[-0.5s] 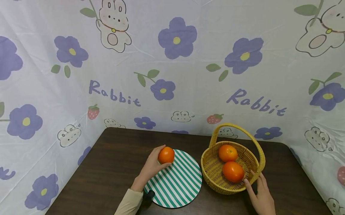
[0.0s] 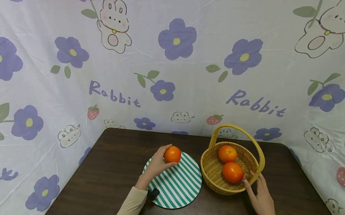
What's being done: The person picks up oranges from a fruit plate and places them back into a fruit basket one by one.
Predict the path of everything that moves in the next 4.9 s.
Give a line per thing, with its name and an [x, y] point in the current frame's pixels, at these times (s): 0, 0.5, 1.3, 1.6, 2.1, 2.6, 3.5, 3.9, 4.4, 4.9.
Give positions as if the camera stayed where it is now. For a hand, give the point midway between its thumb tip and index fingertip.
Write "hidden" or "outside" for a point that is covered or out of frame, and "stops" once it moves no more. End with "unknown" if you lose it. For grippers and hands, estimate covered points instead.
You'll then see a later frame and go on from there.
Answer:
round orange fruit: [172, 155] [180, 155] [195, 156] [199, 157] [204, 157] [207, 159] [213, 162] [214, 164] stops
left hand: [177, 150] [184, 149] [197, 151] [201, 151] [206, 152] [208, 153] [214, 156] [215, 158] stops

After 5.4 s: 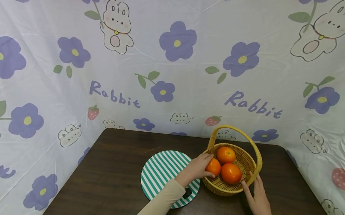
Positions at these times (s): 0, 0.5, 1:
left hand: [213, 160] [209, 160] [204, 164]
right hand: [242, 169] [245, 174] [243, 178]

